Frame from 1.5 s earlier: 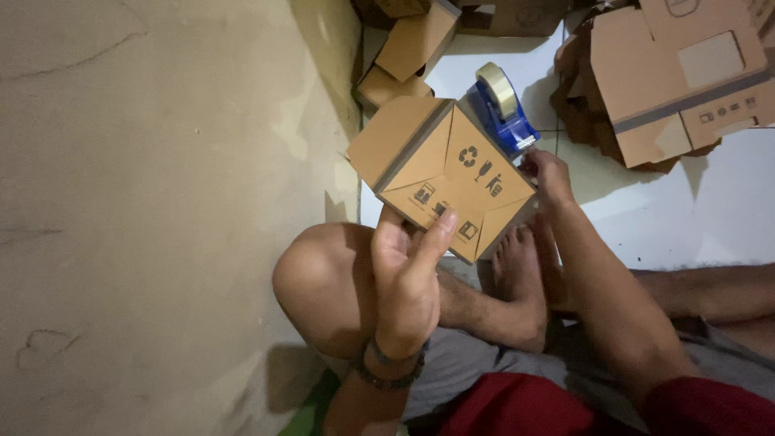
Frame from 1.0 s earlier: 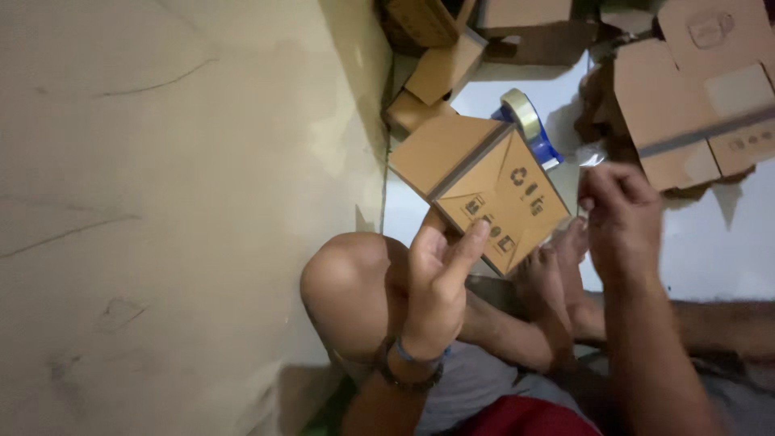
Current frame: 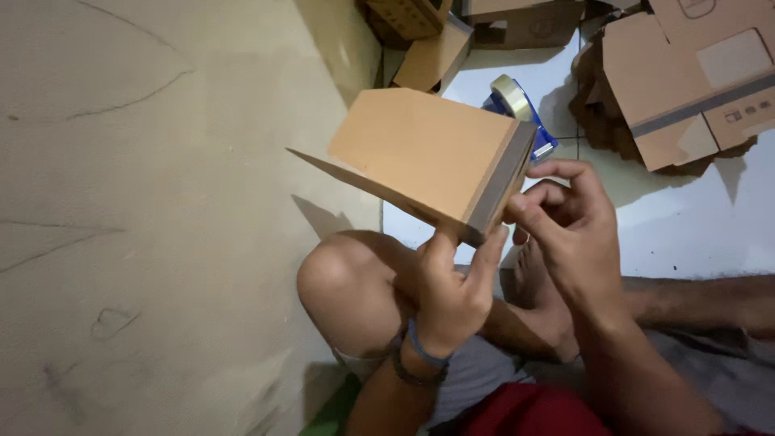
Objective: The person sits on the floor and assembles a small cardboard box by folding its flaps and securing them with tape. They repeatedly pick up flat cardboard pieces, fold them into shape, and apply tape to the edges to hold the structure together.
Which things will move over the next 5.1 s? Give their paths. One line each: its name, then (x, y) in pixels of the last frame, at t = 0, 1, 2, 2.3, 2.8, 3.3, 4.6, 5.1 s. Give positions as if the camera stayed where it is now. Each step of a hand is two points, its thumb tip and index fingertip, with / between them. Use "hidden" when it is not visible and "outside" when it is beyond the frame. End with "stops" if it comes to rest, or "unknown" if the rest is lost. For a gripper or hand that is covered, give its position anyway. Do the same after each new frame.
brown cardboard mug box: (430, 163) (505, 183) (595, 214) (559, 242) (601, 225) (543, 223) (562, 257) (553, 258)
left hand: (503, 240)/(497, 224) (532, 255)/(520, 249) (522, 270)/(503, 203) (483, 251)/(457, 291) (498, 242)/(490, 185) (534, 263)/(457, 176) (587, 348)/(540, 216) (580, 356)/(548, 222)
right hand: (516, 205)/(534, 183) (618, 161)/(587, 169) (679, 192)/(665, 195) (640, 250)/(633, 245) (693, 246)/(702, 274) (656, 268)/(685, 229) (628, 249)/(616, 228) (610, 233)/(614, 208)

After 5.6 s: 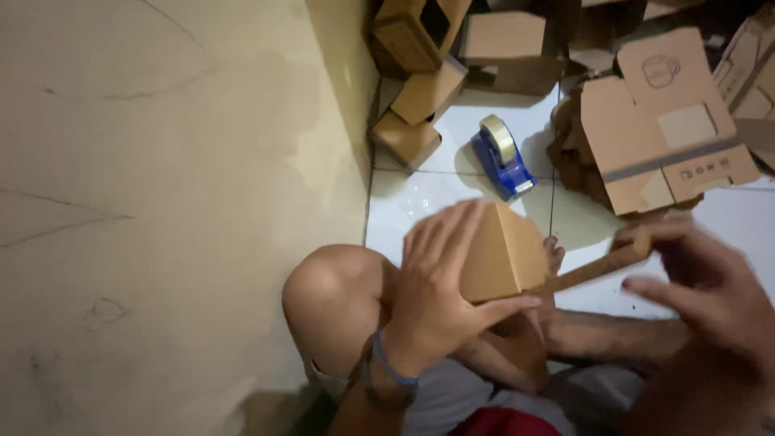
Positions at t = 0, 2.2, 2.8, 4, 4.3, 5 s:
brown cardboard mug box: (661, 131) (674, 164) (558, 230) (567, 227) (586, 250) (607, 277)
left hand: (537, 309)/(484, 208) (468, 252)/(527, 245) (545, 300)/(550, 256) (537, 272)/(460, 186) (566, 298)/(505, 192) (548, 280)/(489, 191)
right hand: (629, 291)/(634, 266) outside (554, 258)/(621, 145) (649, 242)/(612, 183) (675, 233)/(637, 187) (713, 249)/(683, 246)

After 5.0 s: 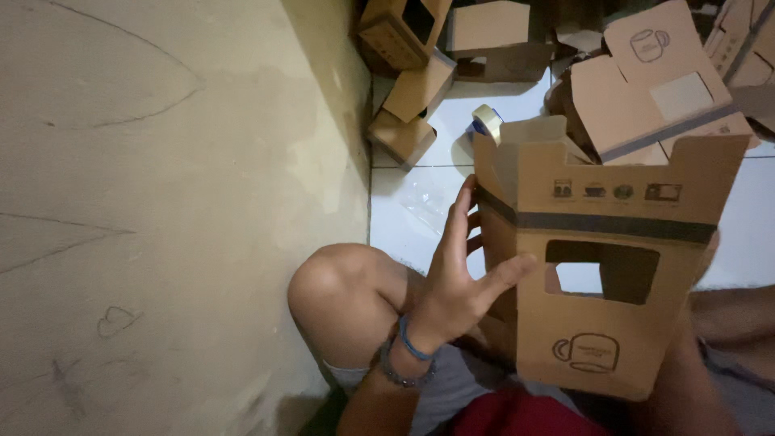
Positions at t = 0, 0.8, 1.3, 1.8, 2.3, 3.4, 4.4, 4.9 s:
brown cardboard mug box: (593, 254) (596, 271) (586, 284) (566, 229) (565, 248) (565, 219) (527, 205) (537, 219)
left hand: (529, 261)/(472, 180) (558, 292)/(534, 205) (535, 301)/(524, 257) (541, 264)/(487, 189) (578, 308)/(529, 198) (564, 269)/(559, 263) (529, 264)/(532, 252) (563, 284)/(565, 274)
right hand: (701, 219)/(671, 218) (763, 214)/(680, 204) (732, 208)/(651, 198) (720, 236)/(731, 191) (643, 243)/(621, 234) (580, 279)/(567, 260) (676, 218)/(620, 200) (621, 253)/(568, 212)

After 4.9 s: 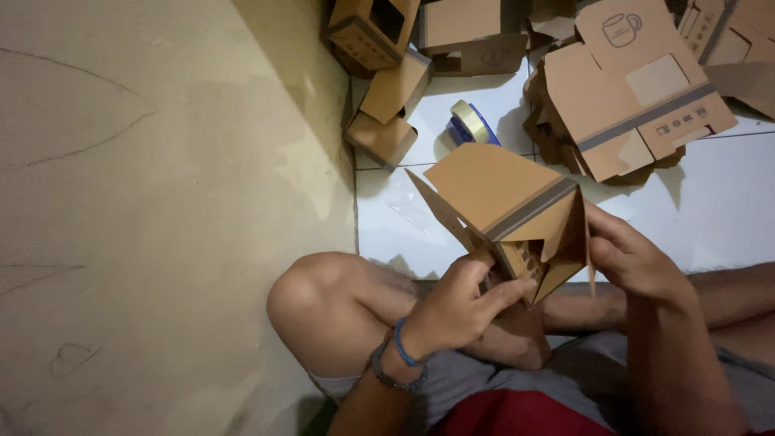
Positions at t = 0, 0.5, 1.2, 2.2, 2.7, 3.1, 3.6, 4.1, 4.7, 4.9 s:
brown cardboard mug box: (509, 218) (512, 208) (509, 200) (449, 189) (371, 190) (373, 190) (386, 189) (389, 191) (394, 191) (397, 187)
blue tape dispenser with tape roll: (472, 126) (472, 126) (472, 126) (472, 126) (456, 139) (451, 135) (459, 137) (458, 141) (462, 139) (465, 136)
left hand: (533, 286)/(537, 273) (535, 270)/(529, 242) (521, 268)/(520, 235) (454, 242)/(449, 209) (402, 233)/(383, 200) (411, 237)/(395, 207) (421, 240)/(405, 208) (424, 237)/(410, 205) stops
right hand: (593, 249)/(544, 207) (563, 219)/(562, 209) (539, 235)/(554, 181) (550, 199)/(516, 179) (487, 170)/(502, 154) (497, 167)/(494, 163) (503, 176)/(500, 171) (512, 183)/(512, 187) (511, 192)/(505, 195) (508, 188)/(503, 194)

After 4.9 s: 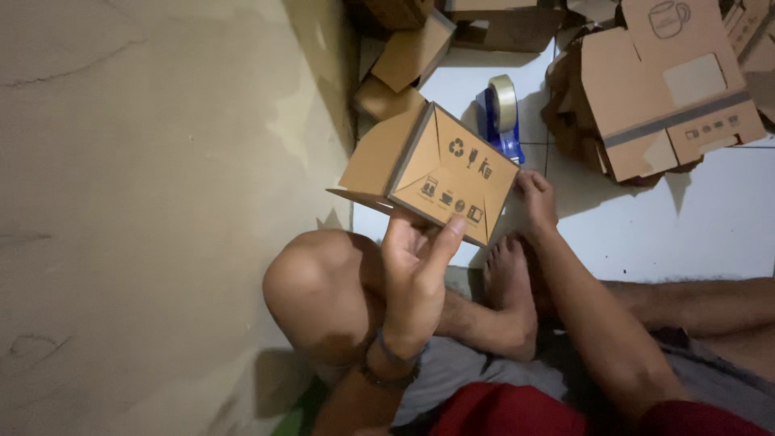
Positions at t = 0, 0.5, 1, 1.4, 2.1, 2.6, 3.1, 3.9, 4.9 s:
brown cardboard mug box: (434, 170) (435, 173) (435, 171) (436, 171) (443, 169) (465, 183) (466, 182) (471, 197) (469, 200)
strip of clear tape: hidden hidden hidden hidden (516, 175) (598, 177) (540, 214) (489, 210) hidden
left hand: (466, 233)/(442, 191) (467, 235)/(441, 191) (468, 236)/(441, 187) (468, 233)/(442, 187) (475, 230)/(450, 190) (489, 230)/(484, 208) (508, 245)/(505, 220) (469, 220)/(466, 196) (540, 263)/(519, 260)
right hand: (520, 178)/(513, 184) (523, 182)/(515, 188) (522, 186)/(516, 191) (522, 180)/(513, 184) (506, 202)/(501, 203) (586, 223)/(616, 152) (541, 231)/(566, 211) (530, 272)/(545, 188) (520, 277)/(550, 185)

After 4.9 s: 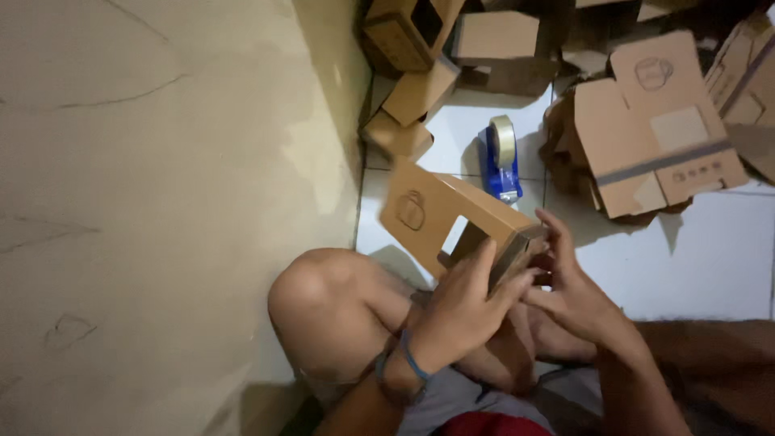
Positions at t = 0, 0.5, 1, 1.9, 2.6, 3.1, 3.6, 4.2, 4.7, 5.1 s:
brown cardboard mug box: (466, 224) (476, 234) outside hidden hidden hidden hidden hidden hidden hidden
brown cardboard mug box: (654, 133) (654, 133) (654, 133) (656, 122) (641, 275) (530, 249) (579, 246) (569, 232) (576, 265) (602, 275)
left hand: (530, 285)/(512, 282) (531, 302)/(520, 310) (485, 281)/(500, 255) (514, 286)/(527, 255) (415, 237)/(493, 225) (496, 278)/(506, 258) (534, 314)/(494, 212) (542, 282)/(455, 189) (566, 331)/(528, 214) (567, 319)/(506, 211)
right hand: (513, 299)/(543, 215) (516, 318)/(590, 241) outside (596, 180)/(635, 168) (685, 237)/(693, 183) (641, 262)/(667, 164) (623, 278)/(622, 215) (636, 244)/(618, 225) (695, 256)/(617, 190) (755, 269)/(689, 215)

